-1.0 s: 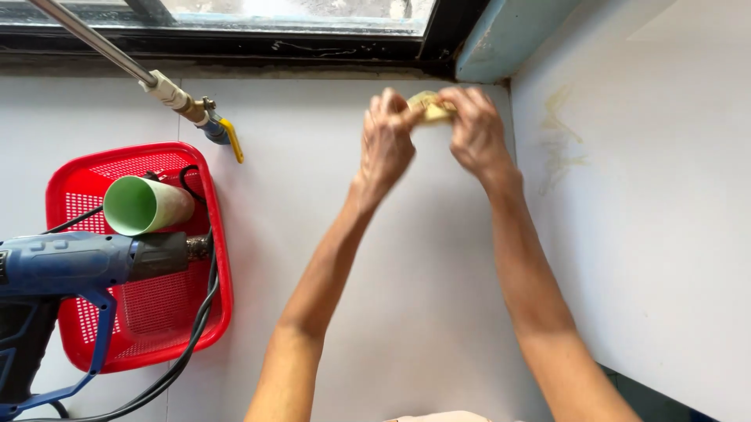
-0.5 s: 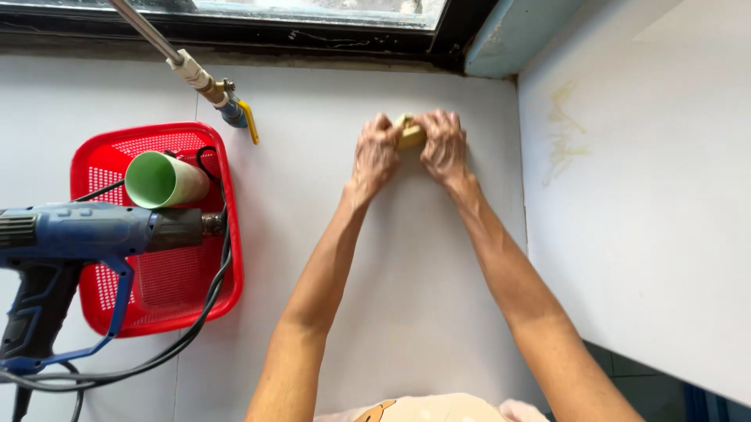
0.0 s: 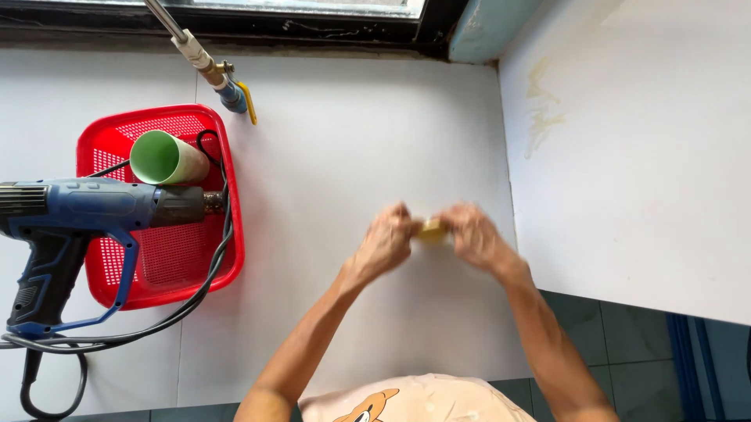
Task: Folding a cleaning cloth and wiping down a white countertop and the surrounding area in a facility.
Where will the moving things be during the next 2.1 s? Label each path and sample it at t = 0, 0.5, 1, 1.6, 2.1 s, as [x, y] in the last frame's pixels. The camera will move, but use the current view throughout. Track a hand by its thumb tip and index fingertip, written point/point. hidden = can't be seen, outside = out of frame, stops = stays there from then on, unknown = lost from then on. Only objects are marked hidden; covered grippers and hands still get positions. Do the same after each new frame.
yellow cleaning cloth: [431, 230] [447, 194] [486, 175] [485, 251] [486, 385]
left hand: [401, 226]/[423, 223] [423, 210]/[443, 191] [457, 189]/[478, 174] [459, 265]/[483, 252] [469, 377]/[472, 374]
right hand: [460, 224]/[438, 217] [472, 202]/[456, 191] [506, 185]/[495, 171] [500, 261]/[493, 246] [504, 385]/[490, 378]

